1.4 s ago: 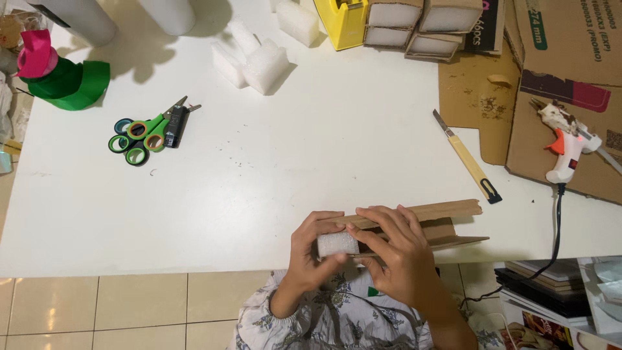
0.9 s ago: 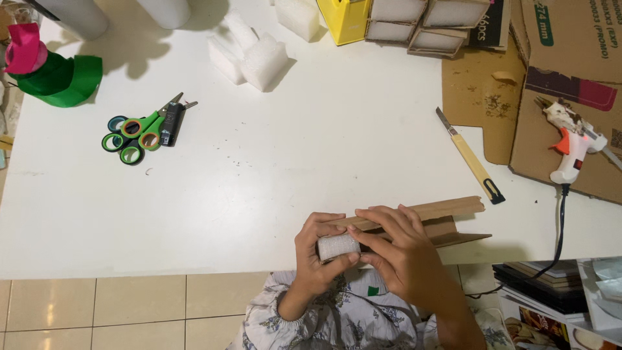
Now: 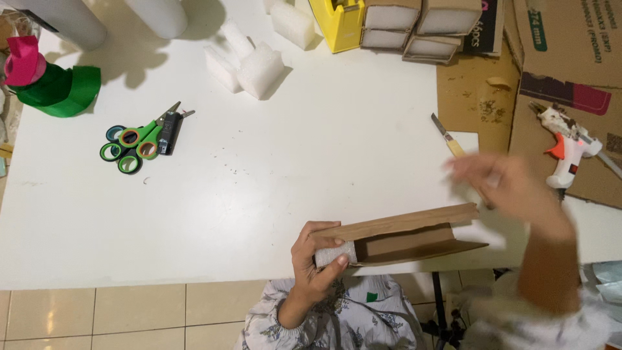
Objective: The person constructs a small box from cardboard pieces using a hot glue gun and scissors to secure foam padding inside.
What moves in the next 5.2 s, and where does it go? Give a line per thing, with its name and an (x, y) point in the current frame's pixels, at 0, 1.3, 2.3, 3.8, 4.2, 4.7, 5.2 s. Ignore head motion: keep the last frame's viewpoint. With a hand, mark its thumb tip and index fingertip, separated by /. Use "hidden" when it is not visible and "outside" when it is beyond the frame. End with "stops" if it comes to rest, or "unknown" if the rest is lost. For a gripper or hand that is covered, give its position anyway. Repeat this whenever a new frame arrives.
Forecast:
cardboard box with maroon print and foam insert: (397, 238) (399, 238) (395, 233) (390, 239) (392, 238) (394, 254) (370, 260)
cardboard strip with black and pink 15g print: (485, 21) (564, 9) (410, 273) (393, 255) (396, 255) (398, 232) (375, 228)
left hand: (344, 254)/(340, 244) (345, 256)/(341, 242) (341, 266)/(338, 244) (340, 265)/(332, 243) (342, 269)/(333, 244) (341, 256)/(325, 223) (320, 228)/(319, 217)
right hand: (458, 181)/(447, 178) (592, 66)/(597, 67) (442, 281)/(440, 251) (422, 284)/(413, 217) (473, 245)/(442, 209) (445, 238)/(444, 205) (426, 242)/(421, 230)

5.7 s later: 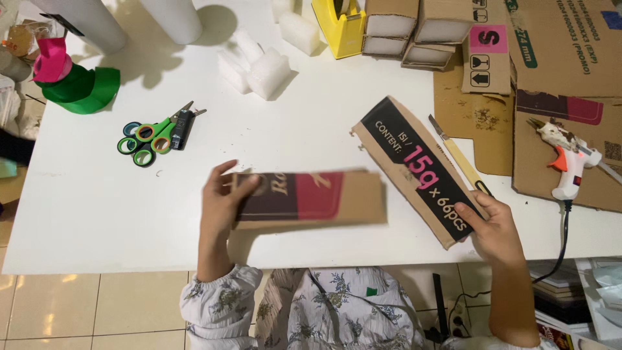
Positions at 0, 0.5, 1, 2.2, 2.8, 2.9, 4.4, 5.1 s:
cardboard box with maroon print and foam insert: (306, 198) (281, 161) (275, 166) stops
cardboard strip with black and pink 15g print: (418, 170) (384, 188) (390, 195) (392, 204) stops
yellow utility knife: (462, 160) (462, 160) (458, 159) (388, 167) (392, 165) (393, 166) (400, 178) (434, 224)
left hand: (256, 179)/(241, 163) (261, 177)/(231, 175) (388, 208)/(373, 169) (400, 221)/(371, 172) stops
right hand: (458, 204)/(453, 198) (404, 219)/(425, 206) (461, 164)/(464, 157) (401, 197)/(391, 159) (404, 193)/(394, 158) (405, 194)/(396, 157) (416, 197)/(411, 180) (453, 254)/(433, 216)

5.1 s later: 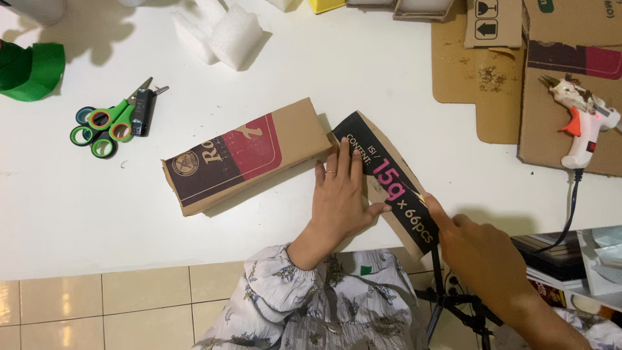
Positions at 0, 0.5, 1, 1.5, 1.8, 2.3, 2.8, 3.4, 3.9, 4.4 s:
cardboard strip with black and pink 15g print: (387, 183) (387, 183) (387, 183) (387, 183) (387, 183) (379, 190) (363, 211) (358, 220) (365, 216) (355, 182)
yellow utility knife: (430, 208) (459, 248) (475, 275) (483, 180) (494, 168) stops
left hand: (392, 206)/(356, 151) (392, 205)/(357, 151) (393, 207)/(358, 153) (393, 213)/(358, 156) (394, 219)/(357, 162) (370, 195)/(378, 182) (350, 196)/(365, 189) (351, 206)/(364, 204) (354, 206)/(366, 190) (336, 217)/(336, 203)
right hand: (450, 238)/(429, 198) (480, 284)/(457, 234) (496, 317)/(479, 266) (499, 206)/(488, 179) (402, 201)/(427, 174) (411, 201)/(400, 222) (385, 217)/(366, 214) (371, 225)/(365, 212) (374, 227)/(388, 199) (358, 183)/(377, 170)

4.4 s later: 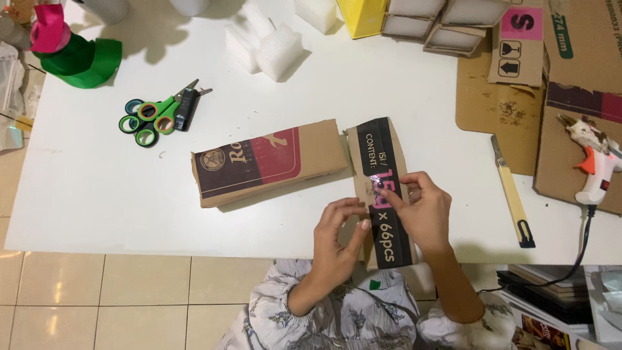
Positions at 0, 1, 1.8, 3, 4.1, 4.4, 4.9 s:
cardboard strip with black and pink 15g print: (382, 192) (337, 174) (337, 174) (378, 206) (363, 171) stops
green-handled scissors: (167, 109) (153, 115) (229, 217) (422, 275) (376, 282) (382, 286) (381, 277)
left hand: (366, 220)/(366, 208) (157, 192)/(159, 191) (209, 227)/(234, 194) (377, 274)/(372, 241) (374, 237)/(371, 209) (375, 239)/(370, 211) (378, 244)/(373, 211)
right hand: (383, 194)/(402, 184) (153, 156)/(162, 154) (232, 260)/(230, 239) (395, 278)/(410, 269) (357, 299)/(362, 286) (363, 303)/(367, 290) (360, 295)/(368, 284)

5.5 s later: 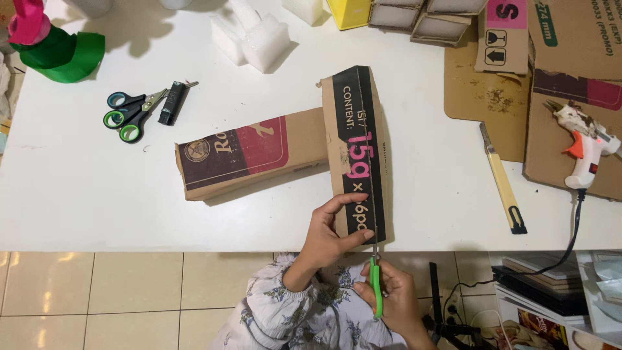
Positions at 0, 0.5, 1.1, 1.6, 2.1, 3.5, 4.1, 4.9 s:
cardboard strip with black and pink 15g print: (357, 157) (363, 158) (368, 158) (372, 163) (372, 164) (364, 182) (362, 181) (371, 188)
green-handled scissors: (375, 269) (377, 268) (377, 263) (381, 264) (382, 265) (422, 281) (412, 292) (390, 274)
left hand: (372, 232)/(366, 198) (375, 236)/(370, 201) (374, 239)/(370, 202) (375, 245)/(376, 208) (375, 245)/(374, 209) (366, 229)/(365, 204) (367, 231)/(366, 204) (372, 244)/(372, 210)
right hand: (354, 284)/(363, 280) (355, 281)/(362, 281) (356, 275)/(365, 276) (359, 275)/(367, 276) (362, 276)/(367, 278) (397, 288)/(393, 276) (388, 312)/(396, 277) (372, 291)/(385, 283)

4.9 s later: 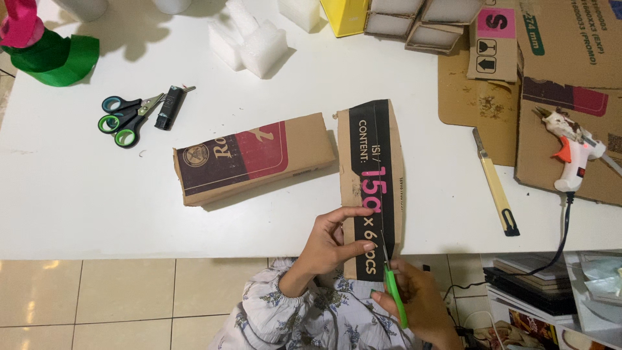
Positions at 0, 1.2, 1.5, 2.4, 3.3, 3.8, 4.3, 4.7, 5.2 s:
cardboard strip with black and pink 15g print: (371, 191) (384, 193) (391, 201) (394, 210) (392, 218) (400, 233) (397, 231) (398, 242) (397, 245)
green-handled scissors: (390, 276) (400, 279) (406, 285) (411, 289) stops
left hand: (372, 246)/(372, 213) (387, 249)/(386, 213) (393, 260)/(394, 223) (398, 270)/(399, 234) (399, 252)/(397, 223) (405, 265)/(404, 236) (402, 253)/(401, 230) stops
right hand: (372, 293)/(384, 285) (374, 289)/(386, 296) (379, 297)/(391, 297) (385, 306)/(392, 281) (391, 314)/(391, 292) (393, 305)/(395, 284) (391, 304)/(395, 296) (391, 310)/(393, 288) (386, 305)/(390, 285)

